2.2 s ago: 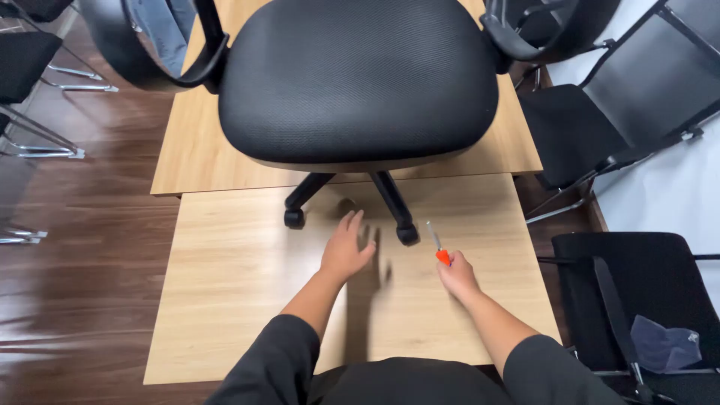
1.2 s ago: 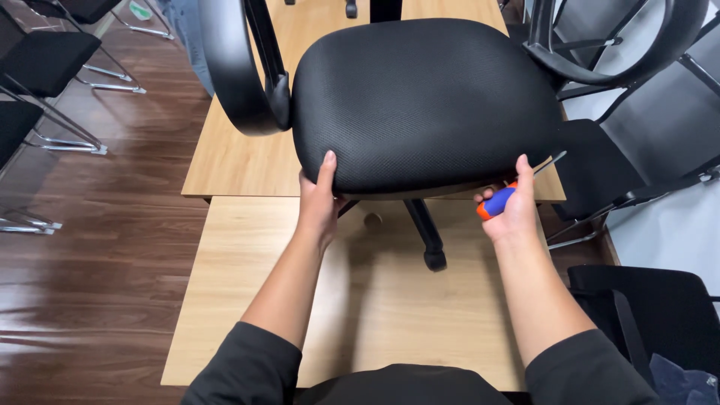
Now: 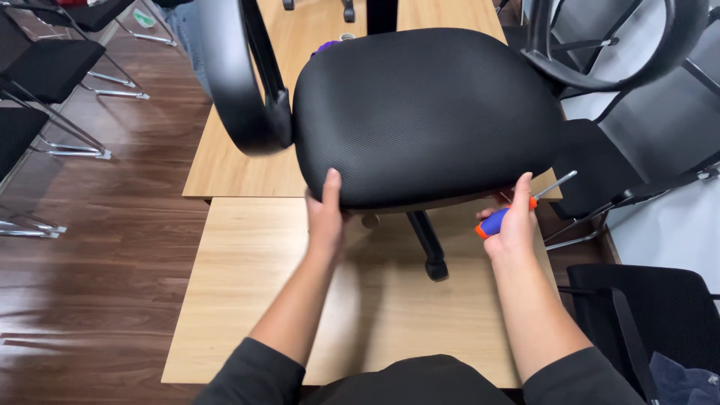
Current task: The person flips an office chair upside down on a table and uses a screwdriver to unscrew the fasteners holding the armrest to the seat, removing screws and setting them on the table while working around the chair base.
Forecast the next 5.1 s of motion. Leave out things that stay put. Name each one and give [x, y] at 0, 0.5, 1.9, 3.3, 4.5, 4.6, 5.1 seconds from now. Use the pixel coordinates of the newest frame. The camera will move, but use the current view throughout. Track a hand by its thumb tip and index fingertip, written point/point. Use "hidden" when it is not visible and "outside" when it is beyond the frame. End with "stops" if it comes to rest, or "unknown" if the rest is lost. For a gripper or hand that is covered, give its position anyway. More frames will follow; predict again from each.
black office chair: [425, 121] [432, 124] [416, 105] [402, 150] [391, 130] [406, 126] [374, 119]
orange and blue screwdriver: [524, 205] [537, 215] [475, 194] [447, 268] [421, 264] [418, 270] [408, 273]
left hand: [332, 172]/[329, 170] [380, 241]/[384, 234] [344, 176]/[317, 150] [452, 221]/[420, 180] [445, 42]/[440, 25] [447, 55]/[448, 37] [368, 55]/[381, 53]
right hand: [529, 175]/[506, 186] [536, 185]/[507, 188] [455, 192]/[466, 185] [426, 262]/[430, 274] [397, 269]/[397, 267] [389, 276]/[390, 280] [383, 276]/[393, 286]

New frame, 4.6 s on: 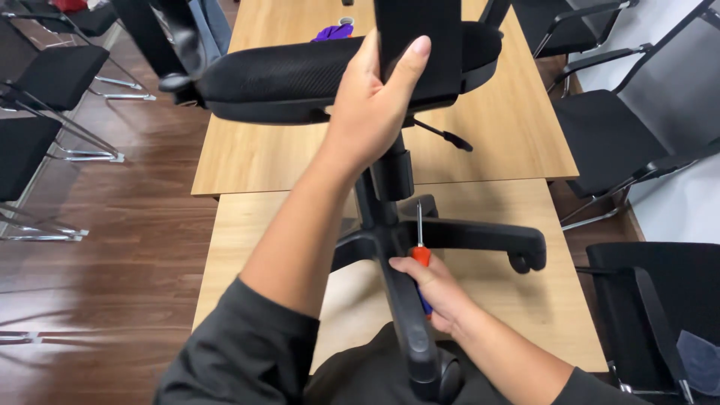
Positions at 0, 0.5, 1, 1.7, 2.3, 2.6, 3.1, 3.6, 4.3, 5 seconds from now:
black office chair: [403, 113] [369, 109] [341, 88] [324, 98] [315, 104] [315, 106] [322, 117] stops
orange and blue screwdriver: [421, 255] [412, 259] [409, 231] [392, 215] [395, 199] [430, 151] [420, 143] [428, 140] [448, 150] [443, 140]
left hand: [427, 43]/[429, 23] [347, 50]/[363, 46] [299, 3]/[319, 3] [296, 17]/[306, 16] [288, 19]/[302, 26] [322, 59]/[291, 38] [325, 90]/[299, 55] [325, 88]/[298, 52] [321, 84]/[304, 55] [320, 83]/[294, 58]
right hand: [393, 262]/[395, 266] [386, 263]/[398, 272] [401, 243]/[409, 209] [401, 227]/[406, 207] [394, 215]/[402, 201] [426, 169]/[420, 160] [418, 147]/[428, 158] [430, 140]/[430, 154] [459, 158]/[460, 172] [444, 142]/[441, 146]

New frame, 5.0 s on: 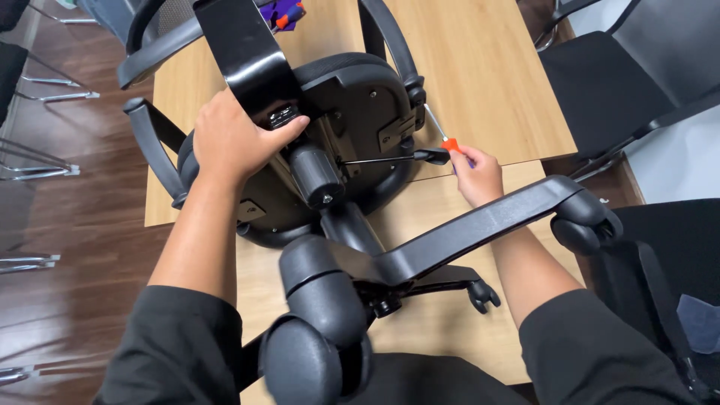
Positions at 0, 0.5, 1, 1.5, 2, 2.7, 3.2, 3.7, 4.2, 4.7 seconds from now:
left hand: [303, 120]/[265, 91] [302, 120]/[271, 93] [302, 119]/[269, 94] [306, 119]/[272, 97] [311, 122]/[279, 98] [311, 121]/[279, 93] [309, 120]/[270, 93] stops
right hand: [453, 150]/[449, 151] [447, 152]/[442, 152] [450, 147]/[442, 153] [450, 144]/[455, 168] [473, 154]/[460, 163] [461, 153]/[480, 150] [463, 153]/[478, 142] [472, 151]/[477, 151] [468, 148]/[479, 147] [468, 156]/[472, 156]

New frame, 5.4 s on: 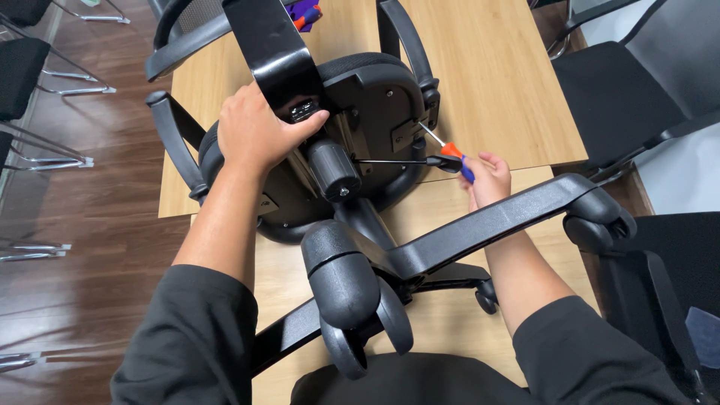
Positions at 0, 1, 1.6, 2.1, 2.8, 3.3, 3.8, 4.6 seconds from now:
orange and blue screwdriver: [451, 151] [453, 148] [454, 149] [456, 150] [451, 140] [445, 146] [444, 152] [450, 225]
right hand: [471, 159]/[478, 157] [483, 150]/[479, 154] [472, 155]/[484, 149] [476, 155]/[482, 152] [420, 123]/[431, 123] [415, 125]/[421, 124] [419, 126]/[424, 124] [443, 232]/[455, 225]

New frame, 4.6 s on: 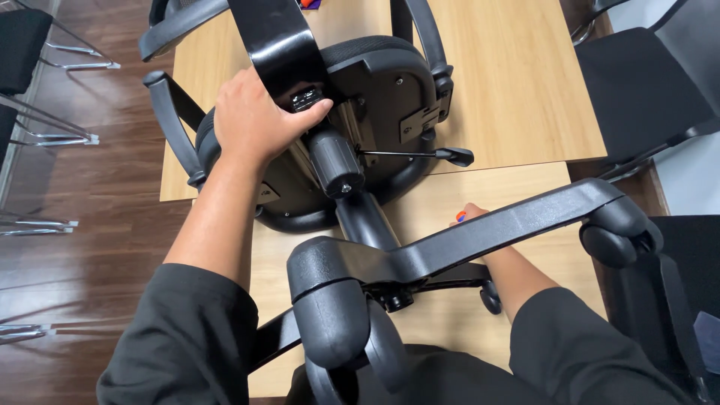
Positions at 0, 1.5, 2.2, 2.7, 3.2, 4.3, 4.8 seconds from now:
orange and blue screwdriver: [461, 218] [464, 151] [465, 157] [461, 161] stops
right hand: [453, 225]/[466, 219] [492, 156]/[484, 160] [491, 158]/[481, 163] [488, 163]/[473, 168] [493, 159]/[472, 166] [475, 160]/[494, 155] [486, 159]/[490, 163]

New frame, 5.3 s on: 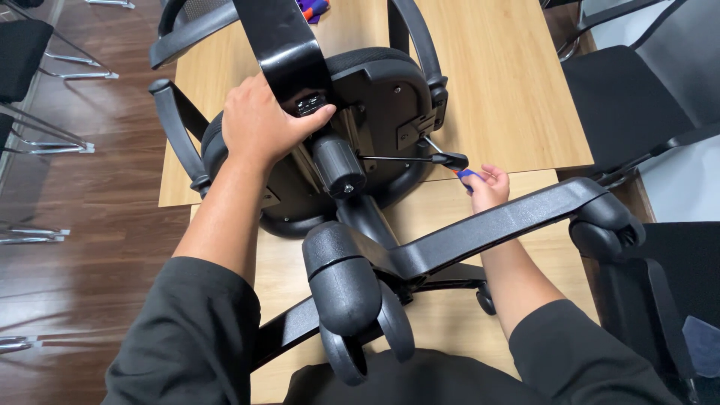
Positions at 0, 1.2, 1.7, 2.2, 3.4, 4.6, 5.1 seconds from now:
orange and blue screwdriver: [457, 169] [453, 168] [456, 169] [455, 171] [439, 173] [486, 209] [468, 160]
right hand: [471, 171]/[484, 169] [476, 168]/[478, 171] [470, 170]/[482, 166] [471, 173]/[476, 173] [429, 135]/[428, 140] [469, 197]/[474, 208] [495, 158]/[484, 167]

